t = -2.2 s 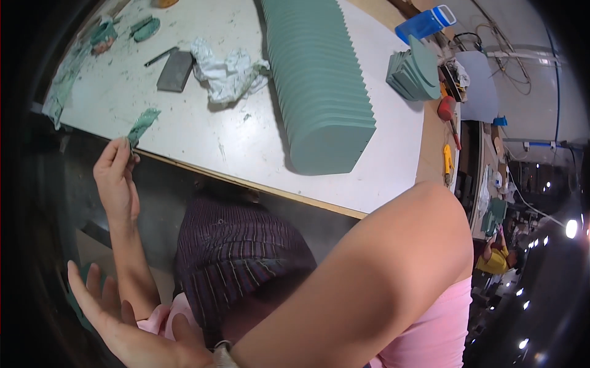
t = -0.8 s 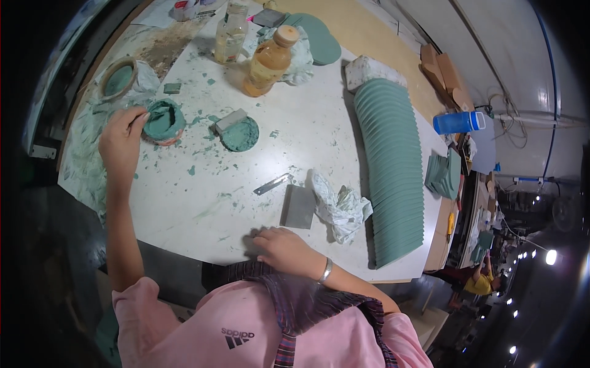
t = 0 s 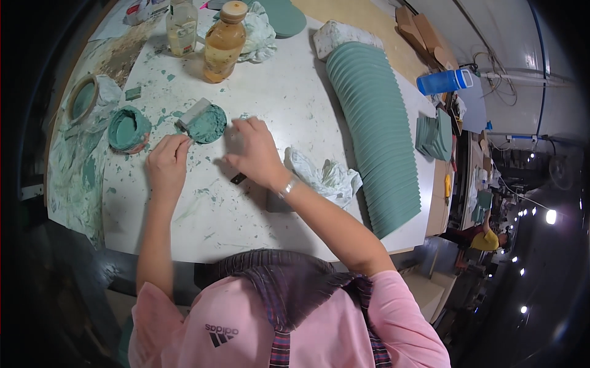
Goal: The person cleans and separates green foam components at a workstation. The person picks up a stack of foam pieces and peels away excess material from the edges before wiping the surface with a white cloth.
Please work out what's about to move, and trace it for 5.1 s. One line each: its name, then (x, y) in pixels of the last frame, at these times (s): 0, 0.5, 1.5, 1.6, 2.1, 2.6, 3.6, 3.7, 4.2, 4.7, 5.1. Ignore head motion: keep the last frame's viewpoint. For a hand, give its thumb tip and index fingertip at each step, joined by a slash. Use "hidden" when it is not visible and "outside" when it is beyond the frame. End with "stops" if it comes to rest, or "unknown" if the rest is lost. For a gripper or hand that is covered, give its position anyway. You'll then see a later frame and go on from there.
left hand: (186, 141)/(185, 140) (187, 140)/(181, 143) (188, 132)/(183, 136) (185, 134)/(181, 139) (188, 133)/(183, 139) (189, 135)/(184, 140) (194, 132)/(188, 137) (197, 134)/(191, 137) (196, 138)/(190, 142) (182, 139)/(178, 142) (191, 143)/(185, 144)
right hand: (230, 156)/(235, 124) (209, 149)/(223, 109) unknown

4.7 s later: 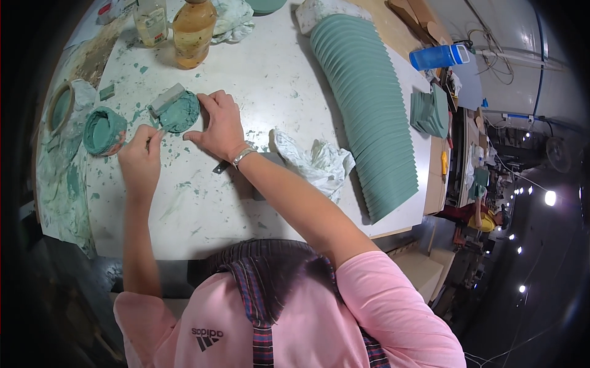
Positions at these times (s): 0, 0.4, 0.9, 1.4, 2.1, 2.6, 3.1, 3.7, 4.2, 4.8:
left hand: (158, 133)/(154, 136) (168, 135)/(162, 137) (156, 137)/(155, 139) (156, 136)/(152, 141) (151, 133)/(144, 138) (157, 136)/(150, 141) (160, 149)/(161, 151) (163, 146)/(157, 154) (162, 141)/(155, 150) (157, 127)/(151, 134)

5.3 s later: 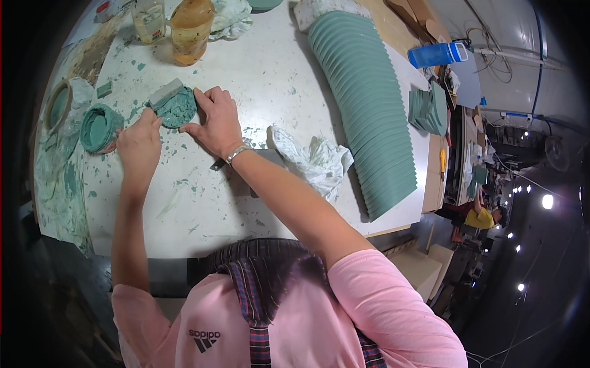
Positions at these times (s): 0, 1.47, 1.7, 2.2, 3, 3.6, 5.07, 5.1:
putty-coated scraper blade: (165, 118) (170, 108) (163, 111) (161, 109) (171, 107) (165, 112) (164, 119) (164, 119)
left hand: (157, 117)/(151, 123) (160, 106)/(153, 111) (154, 112)/(147, 117) (155, 110)/(148, 115) (164, 106)/(156, 109) (159, 109)/(152, 113) (159, 114)/(154, 123) (158, 114)/(154, 123)

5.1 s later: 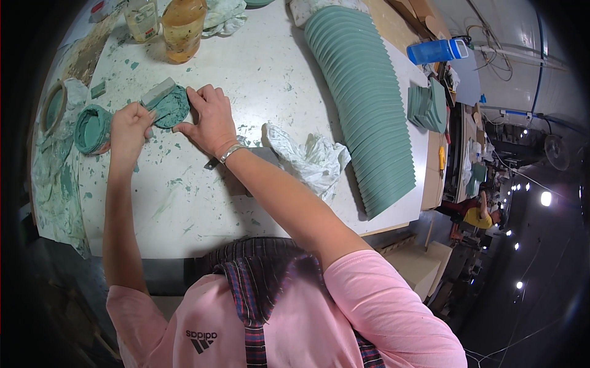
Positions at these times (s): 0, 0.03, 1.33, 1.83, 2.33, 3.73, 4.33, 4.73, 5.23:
putty-coated scraper blade: (159, 117) (160, 117) (306, 129) (334, 74) (341, 41) (375, 45) (377, 48) (338, 28) (340, 23)
long stack of green foam pieces: (366, 106) (366, 106) (366, 106) (361, 117) (356, 104) (351, 103) (353, 104) (351, 102) (350, 100)
left hand: (154, 111)/(149, 121) (154, 112)/(149, 121) (260, 130)/(270, 140) (294, 75)/(301, 78) (315, 37)/(314, 28) (352, 34)/(348, 33) (352, 37)/(350, 35) (315, 16)/(313, 14) (315, 14)/(313, 12)
right hand: (180, 131)/(190, 90) (179, 131)/(190, 90) (398, 204)/(394, 204) (399, 196)/(404, 186) (401, 198)/(400, 190) (393, 196)/(401, 194) stops

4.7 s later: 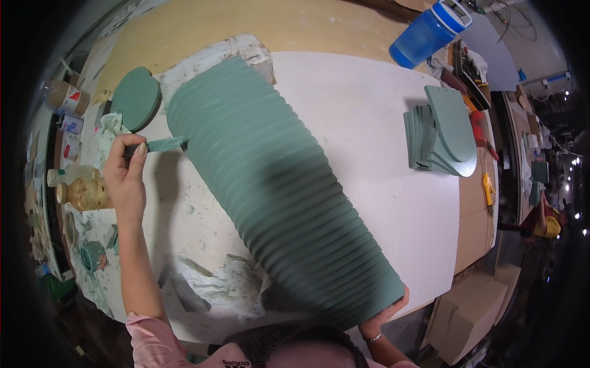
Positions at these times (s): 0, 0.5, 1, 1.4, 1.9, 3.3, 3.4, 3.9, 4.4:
putty-coated scraper blade: (161, 144) (167, 133) (182, 97) (184, 91) (188, 95) (134, 199) (131, 214) (119, 258) (128, 261)
long stack of green foam pieces: (281, 191) (277, 190) (276, 190) (280, 189) (281, 189) (287, 195) (287, 193) (298, 188) (297, 197)
left hand: (142, 145)/(143, 140) (150, 133)/(151, 130) (164, 95)/(165, 94) (168, 90)/(169, 89) (170, 94)/(170, 92) (123, 207)/(124, 202) (121, 223)/(121, 218) (115, 267)/(114, 264) (225, 296)/(227, 283)

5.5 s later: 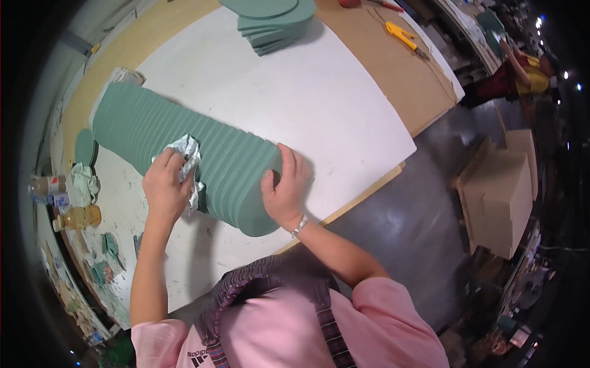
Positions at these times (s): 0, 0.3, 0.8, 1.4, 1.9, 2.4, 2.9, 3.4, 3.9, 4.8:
long stack of green foam pieces: (184, 159) (182, 158) (186, 160) (188, 156) (186, 157) (180, 155) (182, 152) (172, 153) (176, 152) (179, 152)
crumpled white cloth: (184, 166) (194, 155) (203, 131) (196, 140) (187, 214) (205, 188) (183, 174) (195, 169) (215, 178) (186, 186)
left hand: (190, 165)/(185, 157) (213, 145)/(208, 136) (224, 119)/(220, 107) (249, 128)/(249, 120) (178, 228)/(188, 214) (208, 207)/(215, 187) (194, 191)/(194, 168) (203, 182)/(207, 160) (232, 184)/(239, 169) (193, 214)/(195, 193)

